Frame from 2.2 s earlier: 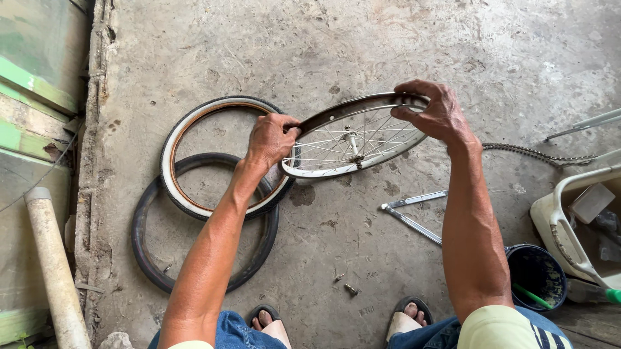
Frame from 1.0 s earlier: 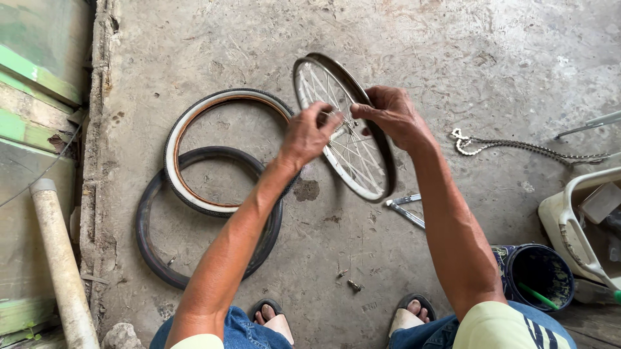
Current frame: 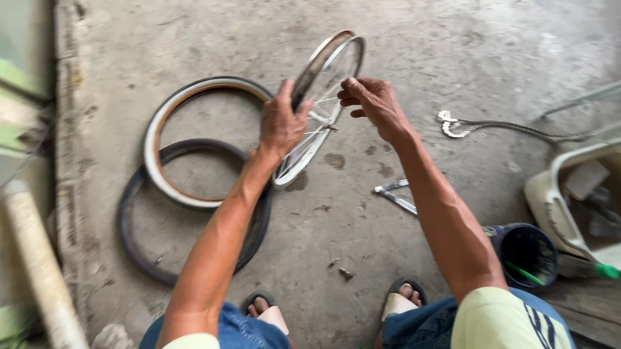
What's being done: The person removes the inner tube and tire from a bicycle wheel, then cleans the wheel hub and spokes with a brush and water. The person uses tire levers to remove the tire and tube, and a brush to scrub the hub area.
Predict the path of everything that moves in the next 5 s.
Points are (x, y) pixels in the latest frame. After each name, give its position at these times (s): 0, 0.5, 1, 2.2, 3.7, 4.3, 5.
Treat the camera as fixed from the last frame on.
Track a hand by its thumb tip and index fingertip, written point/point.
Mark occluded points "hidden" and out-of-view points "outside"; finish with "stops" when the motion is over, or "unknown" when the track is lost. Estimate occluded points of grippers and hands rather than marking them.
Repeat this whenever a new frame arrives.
spoked bicycle wheel rim: (315, 111) (309, 113) (328, 109) (327, 109) (335, 108) stops
left hand: (310, 101)/(296, 89) (301, 96)/(291, 90) (331, 104)/(323, 86) (327, 93)/(316, 78) (340, 103)/(331, 83) (342, 104)/(335, 84) (340, 96)/(334, 82)
right hand: (349, 81)/(341, 88) (392, 103)/(394, 105) (406, 130)/(413, 129) (385, 119)/(379, 109) (344, 144)/(336, 115) (340, 142)/(340, 108) (358, 126)/(349, 104)

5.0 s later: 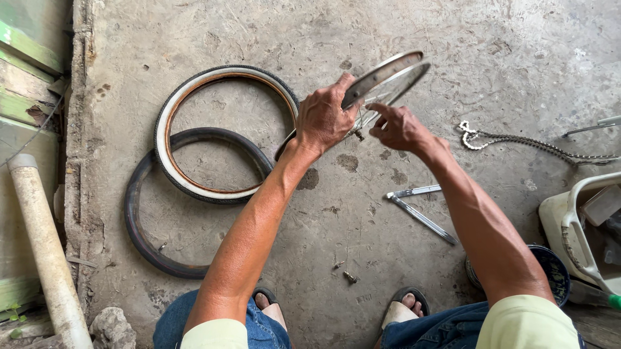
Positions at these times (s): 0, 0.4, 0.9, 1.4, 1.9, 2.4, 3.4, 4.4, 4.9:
spoked bicycle wheel rim: (351, 110) (338, 105) (318, 101) (339, 106) (334, 105) (367, 122) (405, 142) (406, 140) (373, 141)
left hand: (360, 99)/(354, 85) (338, 81)/(328, 71) (305, 71)/(292, 66) (338, 86)/(329, 81) (329, 83)/(318, 79) (376, 120)/(377, 109) (363, 121)/(368, 101) (393, 109)/(384, 66) (356, 133)/(364, 124)
right hand: (373, 129)/(366, 106) (373, 129)/(369, 115) (370, 139)/(365, 128) (345, 189)/(329, 170) (340, 183)/(324, 166) (428, 112)/(442, 54) (441, 125)/(452, 112) (433, 118)/(449, 123) (390, 141)/(403, 133)

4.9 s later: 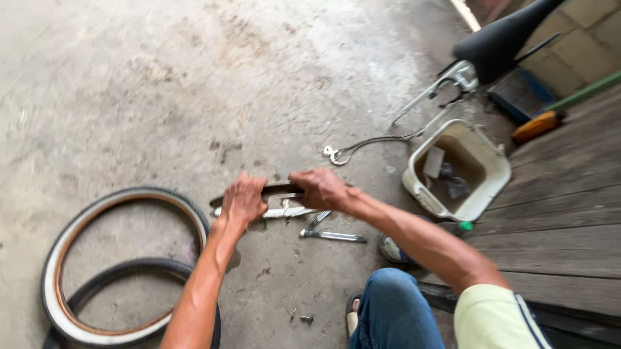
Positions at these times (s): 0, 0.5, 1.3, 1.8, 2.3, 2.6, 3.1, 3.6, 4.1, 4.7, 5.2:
spoked bicycle wheel rim: (277, 199) (302, 206) (378, 260) (352, 147) (289, 56) (285, 26) (289, 14) (260, 7) (246, 53) (283, 94) (306, 71)
left hand: (260, 197)/(262, 186) (280, 227)/(271, 183) (364, 259)/(373, 242) (356, 150)/(362, 141) (289, 67)/(297, 65) (290, 37)/(297, 38) (283, 15)/(290, 14) (254, 8)/(265, 14) (239, 51)/(253, 58) (276, 83)/(280, 83) (310, 57)/(308, 59)
right hand: (288, 195)/(294, 184) (331, 216)/(331, 205) (408, 275)/(400, 251) (451, 184)/(486, 147) (398, 175)/(411, 187) (376, 196)/(386, 217) (313, 199)/(323, 224) outside/(4, 284) (67, 242)/(83, 269) (281, 216)/(295, 223) (326, 145)/(343, 159)

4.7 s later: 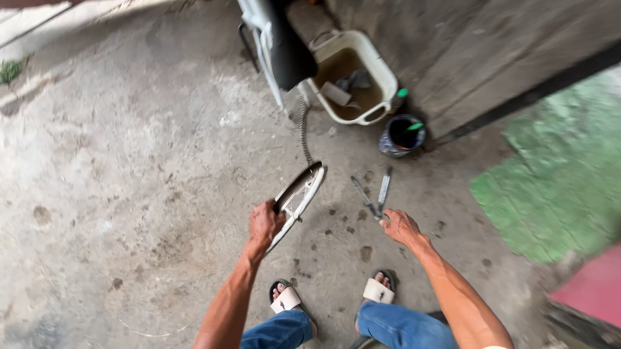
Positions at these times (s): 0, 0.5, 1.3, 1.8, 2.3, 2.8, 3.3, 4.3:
spoked bicycle wheel rim: (289, 208) (266, 185) (274, 174) stops
bicycle chain: (304, 134) (304, 134) (299, 98) stops
blue patterned can: (402, 136) (402, 136) (402, 136) (402, 136) (405, 130) (445, 168) (444, 186) (444, 186)
V-shaped metal bars: (375, 195) (375, 195) (375, 195) (375, 195) (375, 195) (375, 195) (375, 195) (367, 178)
white plastic basin: (351, 80) (351, 80) (351, 80) (353, 75) (345, 96) stops
left hand: (280, 213)/(277, 209) (254, 179)/(255, 181) (273, 170)/(270, 167) (277, 164)/(272, 161) (271, 158)/(267, 156) (273, 147)/(270, 142) (271, 148)/(267, 144) (269, 145)/(264, 144)
right hand: (380, 222)/(384, 211) (316, 172)/(326, 160) (310, 98)/(317, 89) (354, 116)/(360, 103) (393, 136)/(405, 128) (441, 182)/(448, 181) (395, 186)/(409, 173) (364, 190)/(373, 180)

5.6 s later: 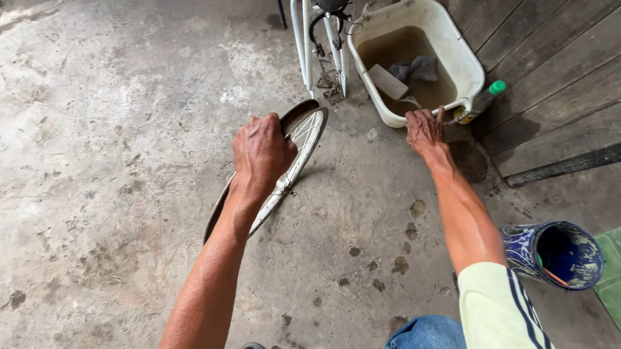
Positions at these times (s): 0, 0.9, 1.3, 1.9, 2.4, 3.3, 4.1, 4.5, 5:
spoked bicycle wheel rim: (267, 174) (269, 180) (272, 179) (270, 179) (280, 188) (294, 206) (296, 201) (284, 198) (288, 199)
white plastic basin: (415, 64) (410, 104) (412, 141) (416, 195) (424, 214) (417, 210) stops
grey rag: (415, 70) (415, 70) (415, 70) (415, 70) (415, 70) (419, 199) (424, 211) (429, 236) (429, 236)
left hand: (281, 142)/(275, 138) (288, 142)/(283, 139) (290, 144)/(287, 140) (287, 141)/(289, 137) (280, 149)/(277, 142) (313, 164)/(294, 144) (318, 158)/(300, 145) (302, 157)/(284, 143) (310, 156)/(291, 144)
right hand: (406, 120)/(406, 118) (382, 154)/(384, 151) (390, 195)/(392, 190) (414, 250)/(409, 241) (422, 269)/(417, 256) (418, 203)/(422, 200) (429, 206)/(432, 189) (537, 219)/(535, 215) (533, 226)/(539, 229)

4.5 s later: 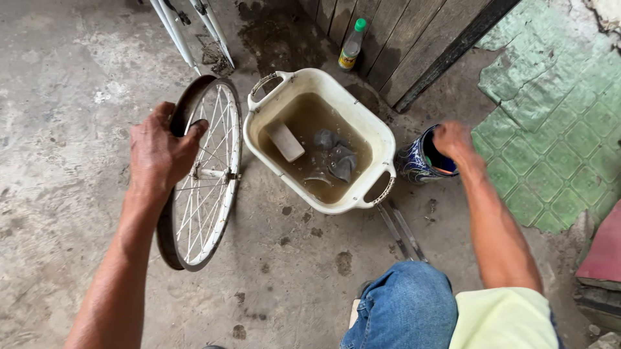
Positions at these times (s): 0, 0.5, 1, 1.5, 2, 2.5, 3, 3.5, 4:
spoked bicycle wheel rim: (201, 174) (206, 172) (222, 164) (232, 156) (234, 153) (226, 158) (194, 168) (178, 177) (183, 175)
green-handled brush: hidden (450, 134) (443, 117) (254, 155) (256, 164) (246, 155) (263, 148) (228, 190) (230, 184)
left hand: (204, 126)/(182, 118) (212, 123)/(190, 118) (233, 108)/(210, 100) (247, 112)/(224, 104) (245, 106)/(221, 101) (232, 102)/(209, 99) (165, 111)/(152, 109) (114, 133)/(98, 134) (115, 141)/(110, 144)
right hand: (430, 133)/(429, 131) (431, 141)/(436, 143) (439, 117)/(442, 125) (243, 164)/(249, 160) (247, 171)/(247, 164) (235, 163)/(237, 160) (259, 149)/(258, 148) (233, 195)/(229, 185) (232, 191)/(226, 180)

